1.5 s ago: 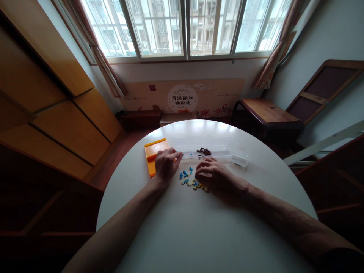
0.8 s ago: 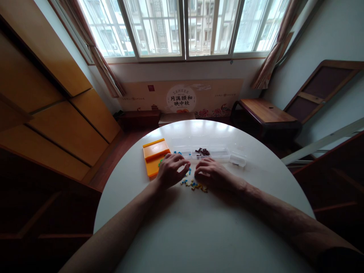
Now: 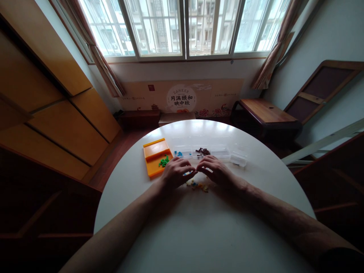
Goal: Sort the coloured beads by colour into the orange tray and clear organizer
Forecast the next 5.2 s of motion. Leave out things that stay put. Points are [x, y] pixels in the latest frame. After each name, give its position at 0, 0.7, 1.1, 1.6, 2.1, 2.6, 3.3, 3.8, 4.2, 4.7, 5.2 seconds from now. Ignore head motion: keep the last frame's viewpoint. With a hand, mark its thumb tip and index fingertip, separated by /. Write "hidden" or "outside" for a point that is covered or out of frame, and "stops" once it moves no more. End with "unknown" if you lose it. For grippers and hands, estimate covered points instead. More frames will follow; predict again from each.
left hand: [197, 171]/[195, 171] [184, 156]/[183, 158] [187, 159]/[188, 158] [202, 172]/[199, 170] [196, 167]/[197, 167] [181, 154]/[181, 156] [187, 161]/[185, 164] [193, 172]/[192, 173] [198, 172]/[197, 171] [191, 164]/[189, 164] [179, 154]/[179, 154]
right hand: [199, 170]/[198, 172] [199, 169]/[200, 170] [199, 168]/[201, 168] [201, 170]/[201, 170] [201, 168]/[198, 166] [203, 165]/[200, 164] [207, 168]/[204, 166] [205, 170]/[205, 171] [199, 171]/[199, 171] [205, 166]/[203, 168] [210, 170]/[209, 172]

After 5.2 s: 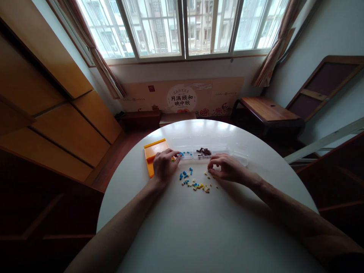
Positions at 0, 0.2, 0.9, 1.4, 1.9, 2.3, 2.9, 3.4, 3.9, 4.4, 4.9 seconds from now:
left hand: [180, 155]/[180, 154] [181, 155]/[181, 156] [193, 168]/[193, 167] [199, 175]/[198, 172] [197, 172]/[197, 172] [184, 157]/[183, 159] [182, 157]/[183, 158] [192, 173]/[190, 171] [192, 171]/[191, 171] [194, 170]/[193, 171] [180, 152]/[180, 151]
right hand: [212, 170]/[210, 172] [212, 170]/[210, 172] [208, 169]/[208, 170] [201, 171]/[201, 172] [200, 170]/[200, 172] [202, 167]/[200, 166] [203, 167]/[201, 168] stops

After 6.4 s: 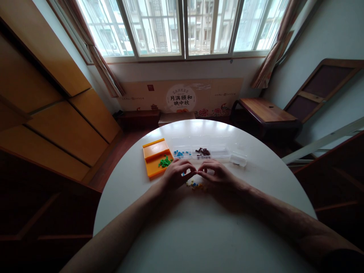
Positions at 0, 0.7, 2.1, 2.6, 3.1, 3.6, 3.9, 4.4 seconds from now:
yellow beads: [201, 187] [201, 187] [201, 187] [205, 176] [206, 176] [207, 177] [199, 171] [199, 171]
left hand: [197, 172]/[194, 172] [178, 152]/[179, 151] [180, 182]/[182, 178] [179, 179]/[181, 178] [180, 179]/[181, 179] [182, 179]/[183, 181] [184, 177]/[184, 180] [186, 175]/[187, 176]
right hand: [199, 173]/[200, 175] [199, 171]/[199, 174] [197, 188]/[190, 176] [197, 223]/[180, 197] [203, 212]/[188, 185] [208, 191]/[197, 172] [216, 177]/[212, 167] [219, 175]/[212, 171]

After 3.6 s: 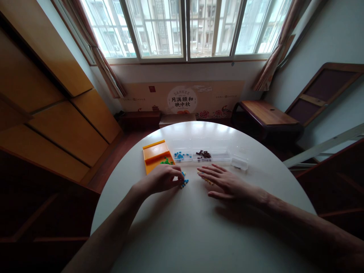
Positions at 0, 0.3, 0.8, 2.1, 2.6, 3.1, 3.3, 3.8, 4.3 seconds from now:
yellow beads: [209, 182] [200, 174] stops
left hand: [182, 182]/[183, 184] [184, 180]/[185, 183] [187, 178]/[188, 179] [181, 173]/[182, 173] [183, 174]/[182, 175] [182, 174]/[181, 174] [182, 174]/[180, 175] [180, 171]/[178, 172] [176, 160]/[174, 162]
right hand: [209, 195]/[197, 175] [217, 180]/[213, 170] [220, 179]/[213, 175] [206, 175]/[206, 174] [202, 176]/[202, 174] [195, 167]/[196, 168] [194, 168]/[192, 169] [191, 159]/[188, 159] [198, 159]/[194, 160]

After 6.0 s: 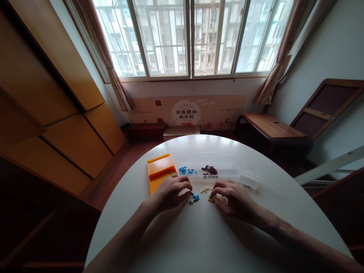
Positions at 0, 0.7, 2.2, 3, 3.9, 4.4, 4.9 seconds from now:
left hand: [191, 191]/[191, 192] [187, 176]/[187, 178] [190, 190]/[190, 193] [190, 193]/[190, 196] [193, 196]/[191, 197] [195, 197]/[195, 198] [195, 194]/[195, 196]
right hand: [216, 198]/[212, 199] [213, 198]/[211, 201] [210, 186]/[209, 187] [207, 190]/[202, 193] [202, 189]/[202, 192] [201, 175]/[199, 176] [218, 192]/[217, 195]

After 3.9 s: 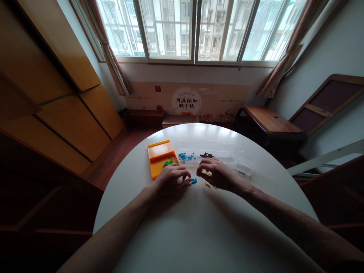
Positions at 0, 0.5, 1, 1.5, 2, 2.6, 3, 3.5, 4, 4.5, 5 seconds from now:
blue beads: [193, 181] [193, 181] [193, 181] [193, 181] [193, 181] [195, 180] [195, 181] [191, 167] [188, 156] stops
left hand: [190, 179]/[188, 180] [192, 180]/[192, 180] [192, 177]/[192, 179] [187, 160]/[186, 161] [188, 160]/[186, 162] [193, 182]/[192, 182] [196, 182]/[194, 181] [192, 167]/[191, 168] [190, 165]/[190, 166] [194, 183]/[191, 181] [193, 177]/[193, 179]
right hand: [199, 172]/[199, 176] [198, 160]/[197, 162] [214, 176]/[212, 179] [213, 176]/[212, 179] [213, 176]/[213, 180] stops

